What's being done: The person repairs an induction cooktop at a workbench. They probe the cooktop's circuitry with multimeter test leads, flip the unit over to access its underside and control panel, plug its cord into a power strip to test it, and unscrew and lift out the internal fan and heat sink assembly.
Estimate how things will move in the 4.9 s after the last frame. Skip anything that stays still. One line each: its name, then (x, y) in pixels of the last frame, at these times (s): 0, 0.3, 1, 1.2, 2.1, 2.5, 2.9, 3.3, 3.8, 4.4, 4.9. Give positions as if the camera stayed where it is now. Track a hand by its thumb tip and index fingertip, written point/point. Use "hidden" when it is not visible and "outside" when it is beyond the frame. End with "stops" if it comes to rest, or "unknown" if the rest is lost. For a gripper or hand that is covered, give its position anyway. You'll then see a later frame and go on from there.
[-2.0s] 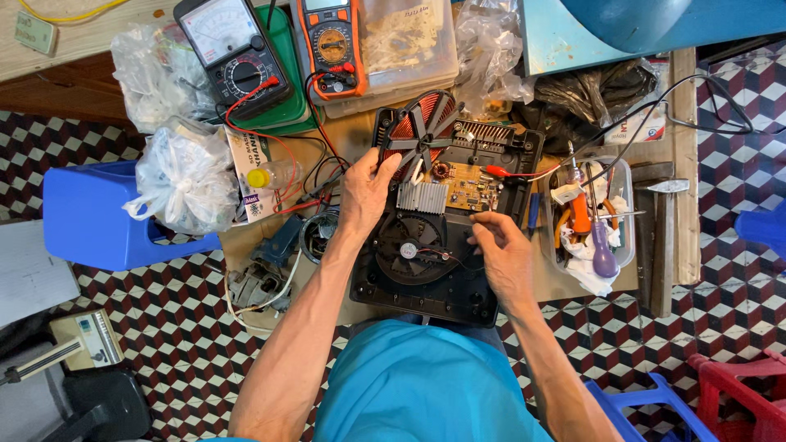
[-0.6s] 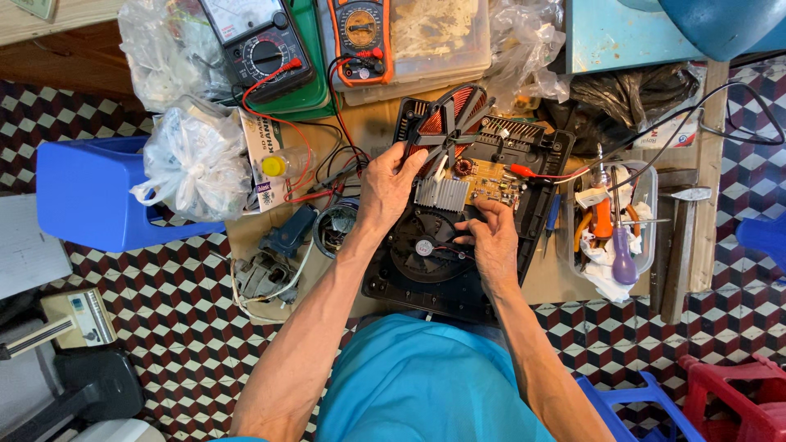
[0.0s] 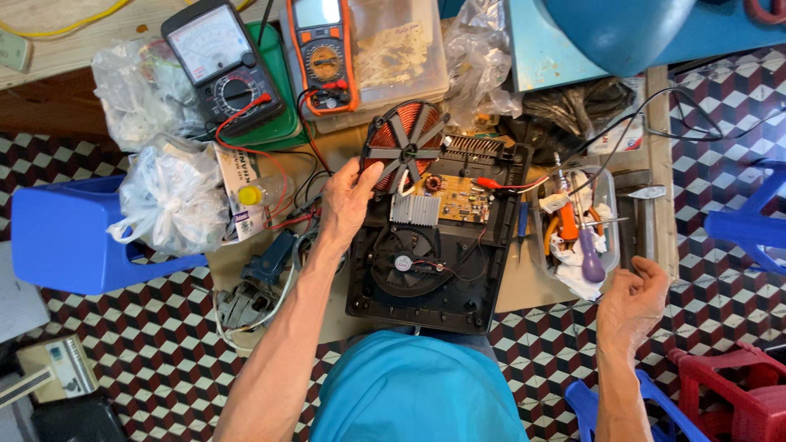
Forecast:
round copper induction coil: (404, 149) (395, 145) (388, 125) (414, 115) (444, 193) stops
purple-handled screwdriver: (586, 236) (591, 240) (580, 241) (456, 207) (394, 153) (393, 150) (384, 157) (387, 156) (411, 173) (427, 173) (426, 169)
left hand: (377, 167)/(380, 167) (365, 165)/(368, 164) (364, 136)/(362, 136) (405, 135)/(404, 132) (371, 174)/(340, 157) (383, 170)/(370, 166) (392, 165)/(380, 180) (411, 176)/(395, 170) (419, 178)/(397, 177) (419, 176)/(403, 172) (430, 176)/(410, 170)
right hand: (624, 267)/(632, 257) (592, 261)/(611, 251) (582, 252)/(597, 231) (472, 219)/(487, 197) (402, 144)/(414, 133) (401, 143)/(414, 134) (392, 157)/(400, 143) (377, 151)/(410, 143) (416, 177)/(428, 165) (437, 178)/(446, 177) (464, 173)/(449, 160)

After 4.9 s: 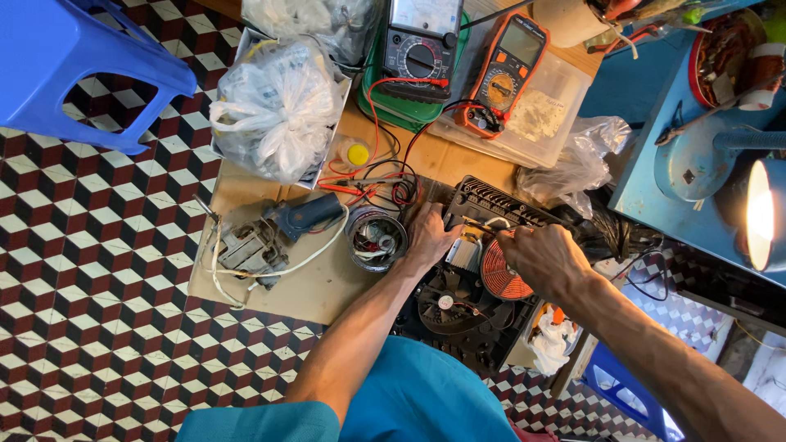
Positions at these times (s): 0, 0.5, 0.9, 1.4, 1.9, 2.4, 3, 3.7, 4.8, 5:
purple-handled screwdriver: (494, 232) hidden hidden hidden hidden hidden hidden hidden (508, 269) (509, 270)
left hand: (466, 227)/(448, 210) (481, 239)/(482, 229) (474, 232)/(469, 214) (453, 219)/(454, 215) (452, 219)/(454, 218) (456, 217)/(458, 215) (458, 220)/(459, 218) (460, 225)/(457, 225) (454, 222)/(452, 218) (455, 224)/(456, 217)
right hand: (515, 251)/(506, 232) (484, 225)/(495, 209) (496, 234)/(503, 234) (499, 242)/(496, 220) (504, 231)/(516, 220) (506, 238)/(504, 214) (502, 239)/(507, 225) (495, 245)/(499, 234) (512, 278)/(521, 266) (513, 279)/(520, 268)

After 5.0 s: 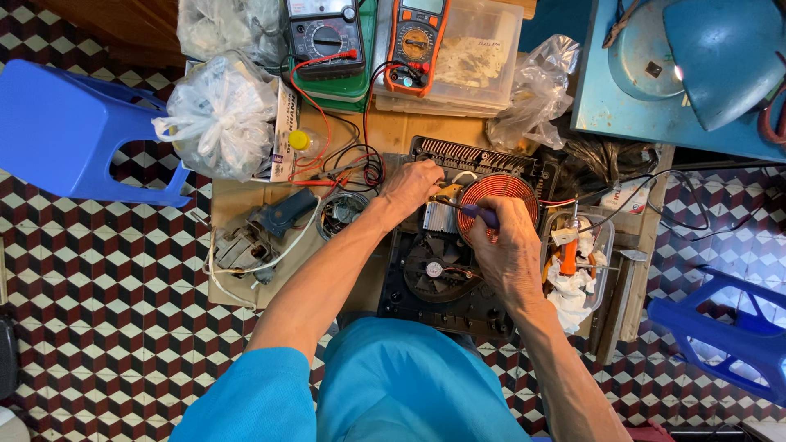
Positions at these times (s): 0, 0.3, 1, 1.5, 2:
right hand: (477, 219)/(482, 205) (478, 214)/(485, 201) (454, 207)/(470, 216) (463, 214)/(479, 221) (472, 223)/(487, 231)

